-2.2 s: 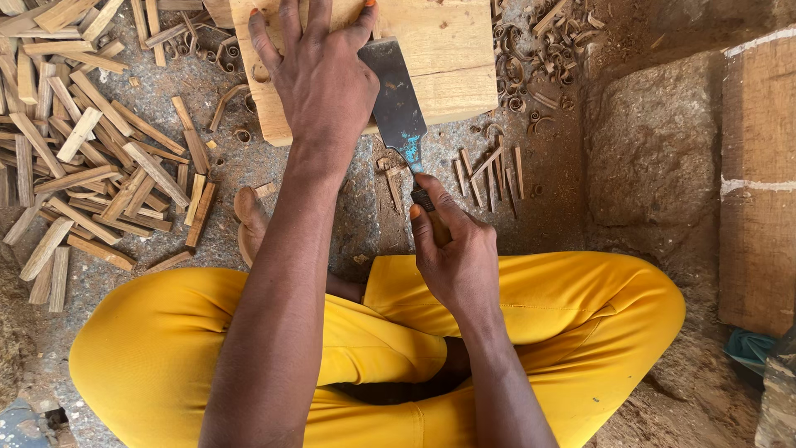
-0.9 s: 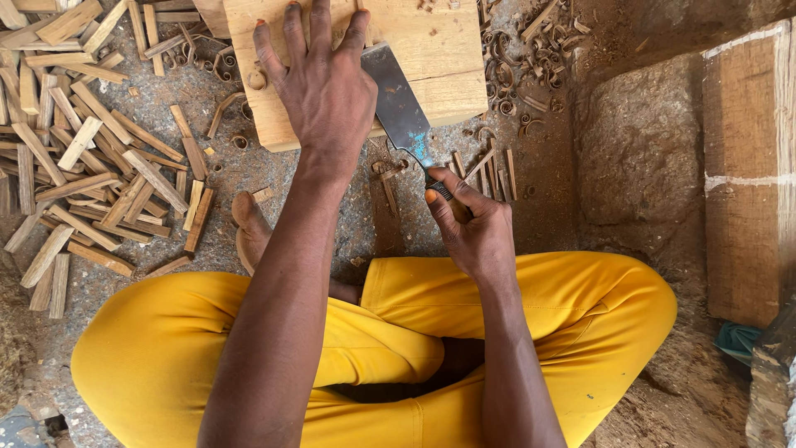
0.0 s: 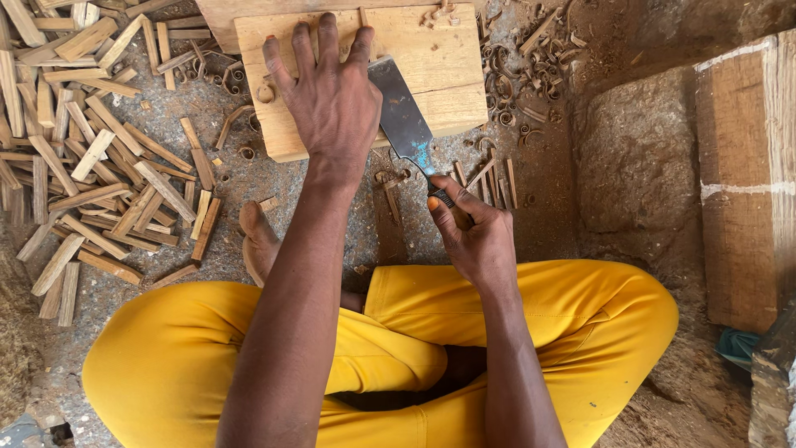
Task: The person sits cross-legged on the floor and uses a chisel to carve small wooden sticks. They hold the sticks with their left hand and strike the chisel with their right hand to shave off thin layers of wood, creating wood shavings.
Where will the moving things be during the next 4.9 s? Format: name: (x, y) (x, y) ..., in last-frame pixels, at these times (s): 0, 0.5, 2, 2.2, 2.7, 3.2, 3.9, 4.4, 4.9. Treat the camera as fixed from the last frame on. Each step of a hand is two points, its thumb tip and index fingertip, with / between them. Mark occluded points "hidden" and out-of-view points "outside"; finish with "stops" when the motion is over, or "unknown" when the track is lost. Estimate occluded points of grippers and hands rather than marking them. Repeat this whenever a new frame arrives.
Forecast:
wide chisel with blue-marked blade: (420, 151) (409, 154) (427, 161) (412, 152) (391, 116) (440, 123) (441, 177) (445, 175) (511, 161)
thin wooden stick: (366, 31) (366, 35) (366, 35) (366, 35) (352, 21) (363, 35) (356, 37) (373, 66) (416, 109)
left hand: (348, 70)/(360, 33) (366, 80)/(378, 38) (332, 82)/(344, 35) (332, 75)/(344, 38) (356, 105)/(366, 59) (377, 78)/(374, 50) (357, 61)/(359, 38) (342, 59)/(371, 58) (389, 95)/(411, 96)
right hand: (430, 202)/(437, 175) (416, 207)/(418, 184) (436, 227)/(440, 198) (419, 211)/(423, 180) (396, 177)/(398, 147) (441, 183)/(451, 155) (443, 235)/(453, 202) (445, 232)/(455, 197) (514, 227)/(519, 194)

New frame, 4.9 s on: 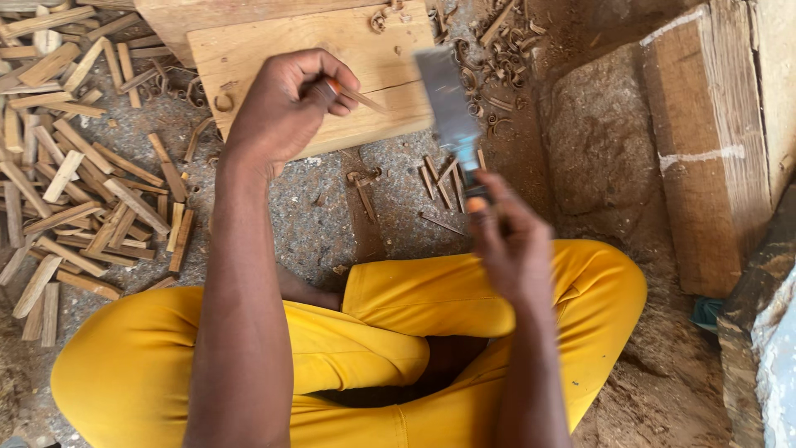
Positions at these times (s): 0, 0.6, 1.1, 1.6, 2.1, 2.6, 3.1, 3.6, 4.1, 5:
wide chisel with blue-marked blade: (464, 143) (584, 143) (560, 147) (415, 173) (410, 152) stops
thin wooden stick: (356, 96) (457, 172) (441, 196) stops
small wooden stick: hidden hidden hidden hidden hidden (105, 36) (111, 29) (266, 70) (332, 65) (320, 39)
left hand: (338, 89)/(357, 88) (452, 181)/(475, 168) (159, 126)/(176, 93) (90, 121)/(93, 114) (101, 77)/(95, 70) (122, 65)/(109, 32) (115, 64)/(117, 17) (273, 86)/(271, 66) (316, 44)/(317, 33) (322, 74)/(320, 38)
right hand: (473, 206)/(477, 175) (582, 213)/(584, 182) (558, 210)/(564, 178) (425, 223)/(454, 176) (421, 201)/(446, 168) (419, 197)/(440, 169) (419, 206)/(439, 176) (421, 206)/(436, 177) (423, 205)/(434, 177) (418, 202)/(432, 175)

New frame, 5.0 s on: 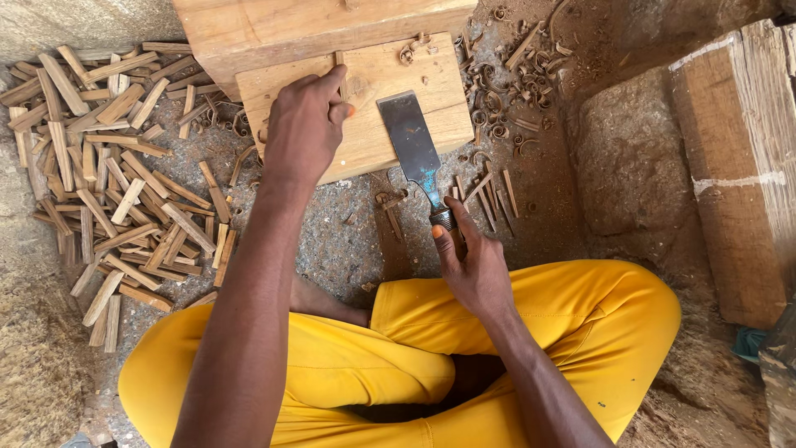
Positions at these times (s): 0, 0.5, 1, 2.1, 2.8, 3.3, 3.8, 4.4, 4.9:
wide chisel with blue-marked blade: (427, 179) (426, 182) (428, 180) (424, 182) (421, 182) (404, 183) (380, 181) stops
small wooden stick: (341, 75) (341, 76) (345, 72) (327, 86) (331, 76) stops
left hand: (342, 107)/(341, 73) (333, 105)/(343, 81) (343, 108)/(356, 82) (314, 75)/(318, 69) (336, 106)/(332, 88) (313, 110)/(332, 89) (336, 110)/(336, 85) (329, 106)/(335, 84) (330, 103)/(335, 82)
right hand: (435, 230)/(449, 202) (434, 234)/(449, 204) (433, 239)/(448, 200) (428, 237)/(442, 198) (427, 239)/(441, 198) (419, 246)/(423, 211) (391, 243)/(398, 203) stops

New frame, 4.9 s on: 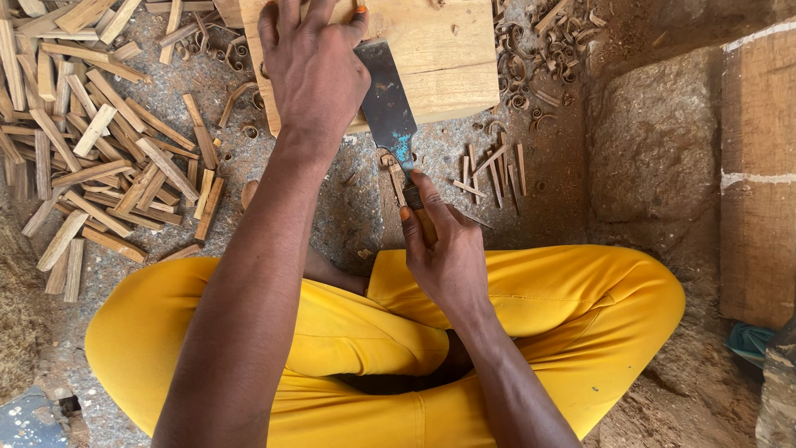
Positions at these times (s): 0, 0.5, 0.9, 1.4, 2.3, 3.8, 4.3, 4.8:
wide chisel with blue-marked blade: (399, 142) (400, 141) (394, 147) (377, 99) (429, 144) (407, 143) (403, 142) (376, 76)
left hand: (349, 47)/(358, 23) (351, 42)/(357, 25) (350, 69)/(357, 49) (373, 88)/(370, 41) (361, 58)/(358, 27) (351, 45)/(363, 23) (361, 69)/(384, 49) (369, 62)/(383, 38)
right hand: (406, 212)/(417, 168) (405, 210)/(416, 165) (399, 211)/(405, 165) (385, 163)/(391, 118) (427, 210)/(439, 174) (410, 213)/(418, 170) (405, 213)/(411, 168) (380, 157)/(388, 112)

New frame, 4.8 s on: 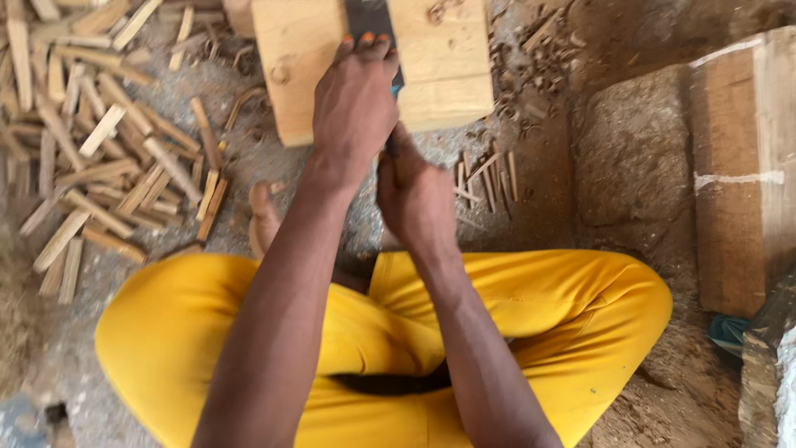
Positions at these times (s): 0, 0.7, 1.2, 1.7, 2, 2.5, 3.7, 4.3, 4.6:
wide chisel with blue-marked blade: (387, 85) (431, 159) (420, 148) (404, 122) (389, 99) (438, 120) (434, 147) (417, 148) (414, 146)
small wooden stick: (376, 32) (374, 35) (369, 31) (365, 26) (363, 26) (361, 26) (360, 31) (371, 31) (369, 31)
left hand: (379, 73)/(392, 52) (342, 79)/(370, 38) (350, 74)/(370, 40) (359, 108)/(382, 54) (356, 106)/(370, 40) (374, 78)/(376, 35) (364, 68)/(362, 51) (347, 68)/(370, 46) (356, 68)/(370, 43)
right hand: (389, 157)/(398, 117) (433, 221)/(442, 189) (425, 210)/(431, 176) (411, 179)/(413, 146) (389, 158)/(394, 123) (430, 176)/(444, 145) (427, 209)/(439, 174) (416, 214)/(425, 180) (414, 213)/(422, 177)

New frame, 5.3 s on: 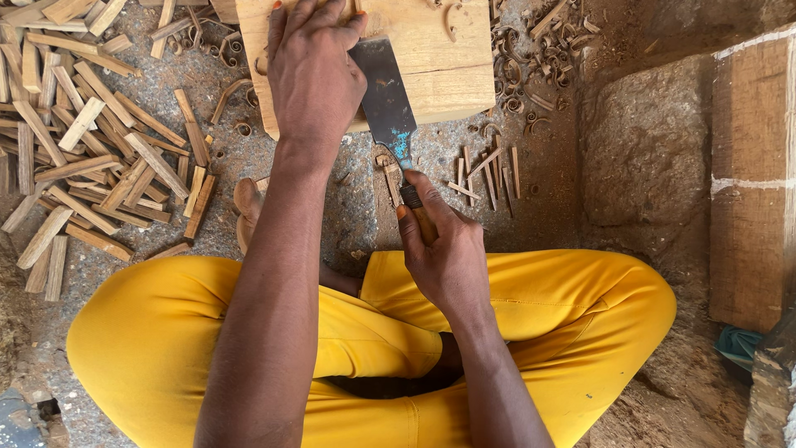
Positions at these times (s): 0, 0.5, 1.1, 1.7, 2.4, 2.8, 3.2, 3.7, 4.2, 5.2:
wide chisel with blue-marked blade: (398, 139) (396, 137) (378, 80) (430, 141) (403, 142) (401, 139) (396, 140) (396, 140) (390, 122) (408, 146)
left hand: (342, 49)/(359, 24) (341, 50)/(360, 23) (362, 72)/(373, 54) (336, 65)/(348, 5) (342, 56)/(355, 16) (344, 57)/(357, 17) (340, 56)/(354, 13) (342, 60)/(355, 16) (340, 63)/(355, 5) (339, 68)/(356, 15)
right hand: (403, 211)/(410, 172) (402, 208)/(407, 167) (378, 159)/(386, 119) (426, 201)/(440, 170) (404, 209)/(414, 175) (404, 207)/(411, 172) (402, 206)/(407, 171) (401, 204)/(407, 170) (396, 188)/(396, 154) (411, 213)/(419, 183)

